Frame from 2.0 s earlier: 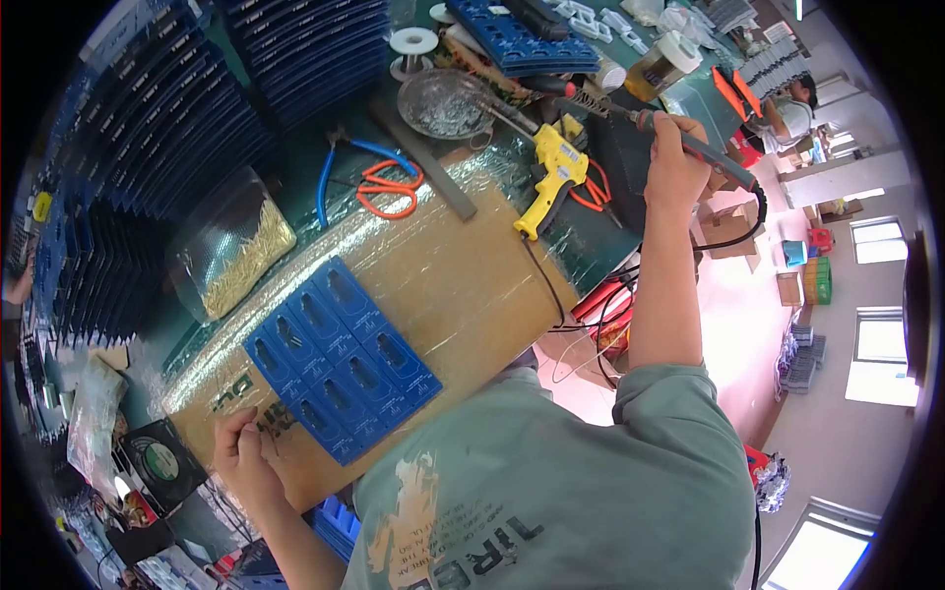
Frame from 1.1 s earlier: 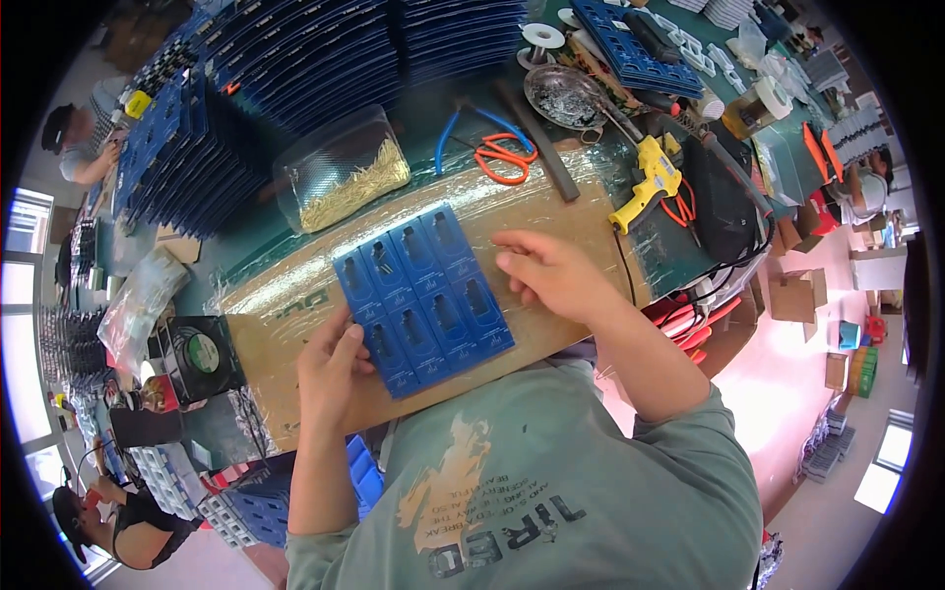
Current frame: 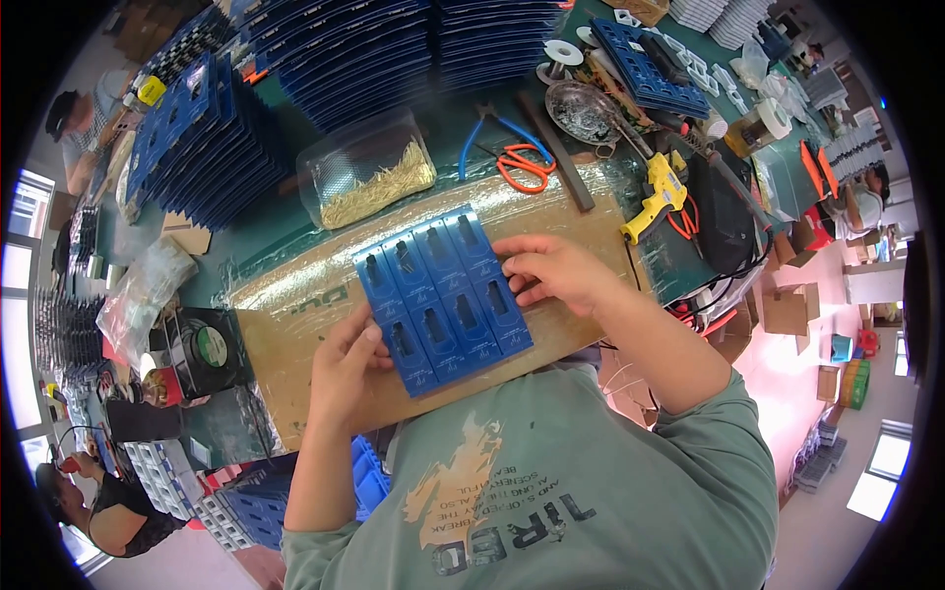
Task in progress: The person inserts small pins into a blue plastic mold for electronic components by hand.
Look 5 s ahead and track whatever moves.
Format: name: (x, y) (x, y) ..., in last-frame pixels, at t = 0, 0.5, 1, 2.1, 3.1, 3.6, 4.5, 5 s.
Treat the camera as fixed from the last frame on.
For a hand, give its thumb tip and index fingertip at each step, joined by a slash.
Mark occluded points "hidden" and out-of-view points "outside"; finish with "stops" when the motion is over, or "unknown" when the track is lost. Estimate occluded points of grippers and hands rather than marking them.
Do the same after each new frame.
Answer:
blue slotted circuit board panel: (443, 299) (441, 301) (445, 297) (297, 301) (155, 123) (166, 121) stops
left hand: (376, 329)/(374, 305) (354, 301)/(365, 291) (360, 309)/(366, 292) (243, 378)/(225, 385) (337, 370)/(318, 358) (341, 368)/(323, 356) (318, 378)/(307, 357) (268, 512)/(261, 502)
right hand: (508, 264)/(493, 255) (480, 216)/(478, 225) (478, 222)/(471, 224) (475, 232)/(448, 256) (230, 72)/(238, 61) (225, 78)/(229, 78) (282, 172)/(288, 158) (482, 208)/(466, 198)

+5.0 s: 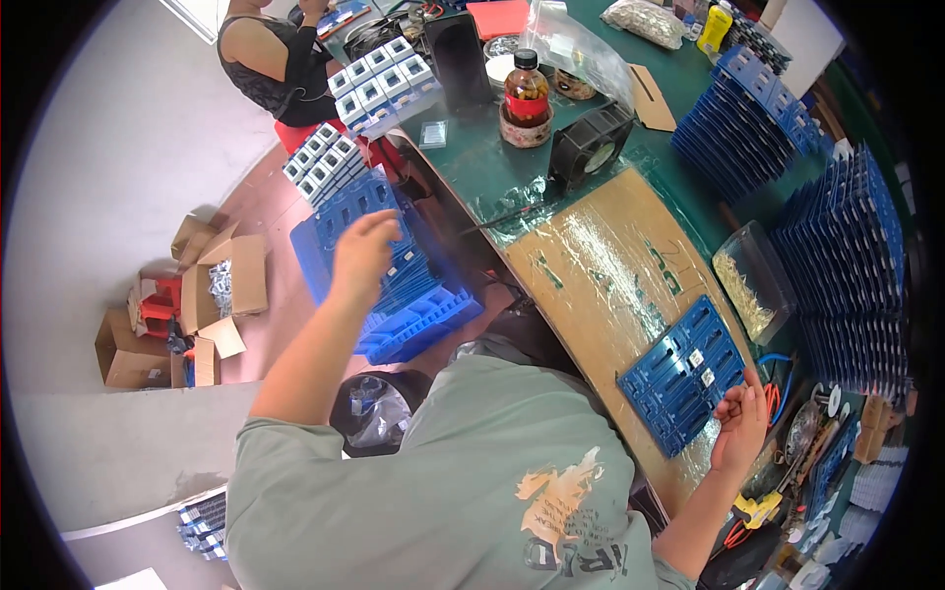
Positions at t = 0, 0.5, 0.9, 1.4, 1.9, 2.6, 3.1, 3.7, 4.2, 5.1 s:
blue slotted circuit board panel: (354, 214) (360, 223) (358, 224) (358, 210) (622, 389) (715, 414) (680, 376) (678, 374) (680, 374) (687, 375)
left hand: (393, 226)/(395, 214) (334, 260)/(329, 267) (334, 266)/(330, 277) (305, 254)/(308, 257) (567, 308)/(566, 313) (738, 270)/(725, 291) (659, 323)/(657, 316) (651, 321)/(657, 289) (654, 326)/(662, 293) (731, 280)/(730, 268)
right hand: (751, 388)/(747, 370) (742, 436)/(737, 415) (732, 442)/(728, 422) (727, 447)/(725, 429) (765, 453)/(768, 428) (754, 409)/(745, 399) (698, 414)/(696, 408) (703, 408)/(716, 393) (701, 412)/(717, 395) (710, 411)/(720, 401)

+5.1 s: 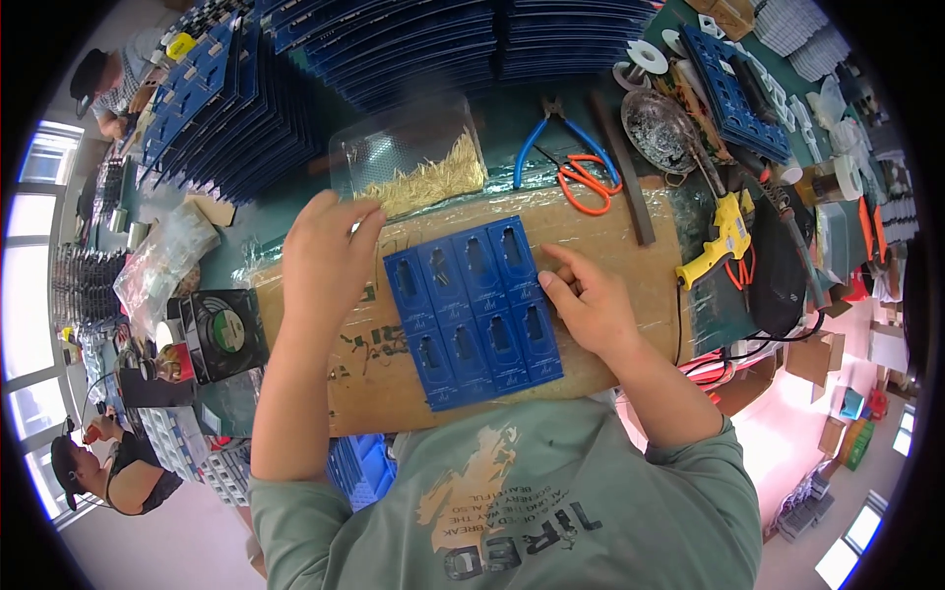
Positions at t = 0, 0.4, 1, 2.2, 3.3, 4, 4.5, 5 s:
bunch of small brass pins: hidden (429, 178) (406, 176) (491, 287) (488, 275) (489, 276) (500, 293) (495, 279)
left hand: (375, 218)/(365, 209) (424, 190)/(416, 185) (407, 174)/(400, 175) (487, 296)/(484, 293) (486, 284)/(485, 281) (490, 283)/(488, 283) (500, 300)/(495, 294) (492, 289)/(490, 284)
right hand: (545, 280)/(546, 251) (542, 282)/(542, 252) (540, 283)/(539, 256) (522, 237)/(521, 237) (520, 229)/(526, 222) (494, 273)/(493, 260) (509, 286)/(514, 278) (518, 228)/(525, 225)

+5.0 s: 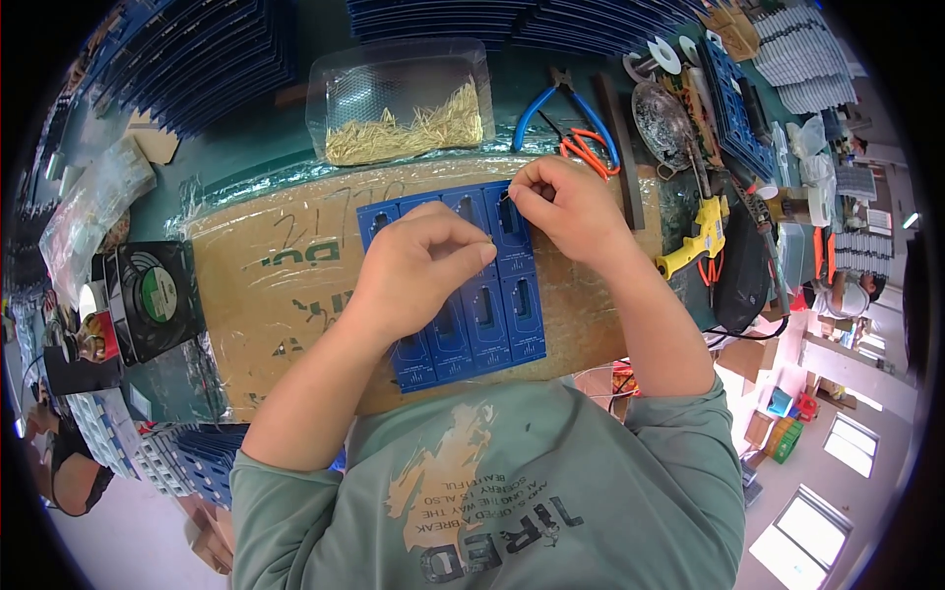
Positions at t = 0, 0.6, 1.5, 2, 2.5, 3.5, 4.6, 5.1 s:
right hand: (513, 193)/(519, 191) (506, 205)/(515, 196) (500, 237)/(502, 232) (512, 199)/(517, 196) (504, 211)/(513, 208) (500, 246)/(499, 242) (515, 212)/(503, 197) (512, 220)/(500, 197)

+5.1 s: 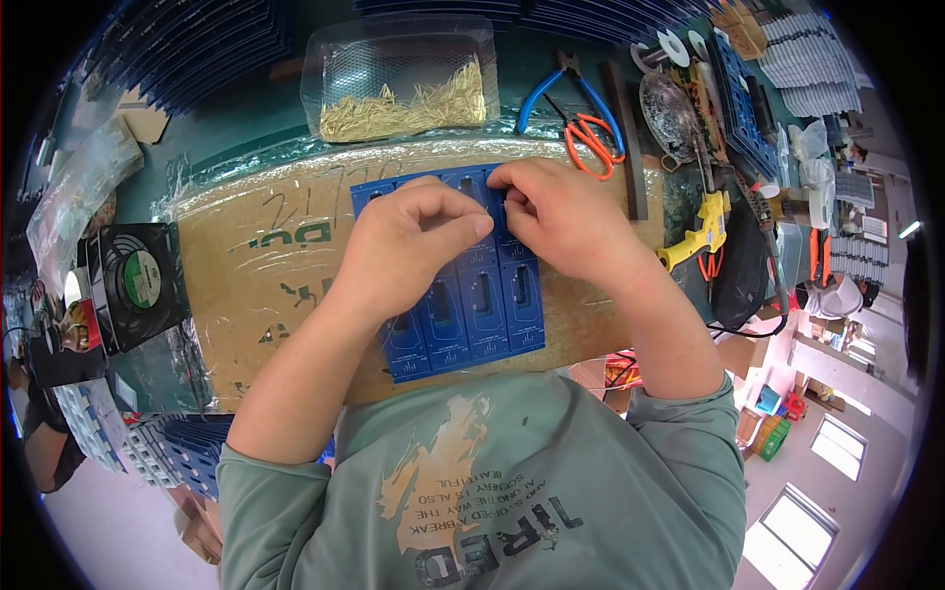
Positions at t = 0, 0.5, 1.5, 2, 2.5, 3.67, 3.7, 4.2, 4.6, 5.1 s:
bunch of small brass pins: (486, 217) (486, 218) (488, 217) (484, 208) (486, 208) (480, 202) (479, 202) (476, 199) (471, 195) (470, 192)
left hand: (482, 229)/(476, 228) (482, 229)/(476, 228) (483, 226)/(477, 223) (482, 217)/(476, 215) (481, 214)/(475, 216) (470, 210)/(470, 210) (470, 210)/(470, 210) (469, 208)/(469, 209) (465, 206)/(465, 206) (463, 202)/(463, 203)
right hand: (513, 204)/(502, 180) (507, 204)/(497, 179) (523, 190)/(516, 189) (521, 202)/(508, 185) (513, 199)/(500, 186) (495, 211)/(516, 207) (495, 210)/(517, 207) (499, 205)/(517, 206) (501, 203)/(509, 199) (495, 212)/(498, 206)

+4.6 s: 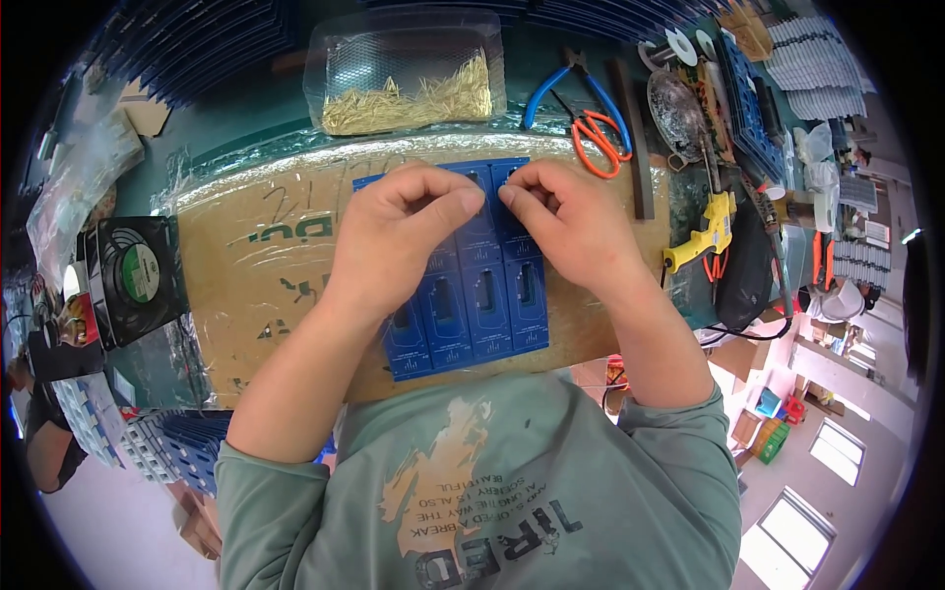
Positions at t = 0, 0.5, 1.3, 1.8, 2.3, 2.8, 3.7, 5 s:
bunch of small brass pins: (477, 190) (476, 187) (444, 162) (440, 156) (443, 158) (442, 161) (455, 164) (449, 162)
left hand: (470, 201)/(470, 202) (468, 198)/(469, 198) (439, 164)/(444, 167) (431, 159)/(440, 162) (438, 160)/(444, 162) (433, 163)/(440, 168) (448, 167)/(454, 166) (441, 163)/(451, 164)
right hand: (507, 199)/(515, 196) (501, 209)/(504, 203) (490, 173)/(494, 167) (489, 169)/(492, 164) (487, 182)/(486, 170) (485, 193)/(483, 175) (471, 178)/(467, 180) (468, 177)/(474, 160)

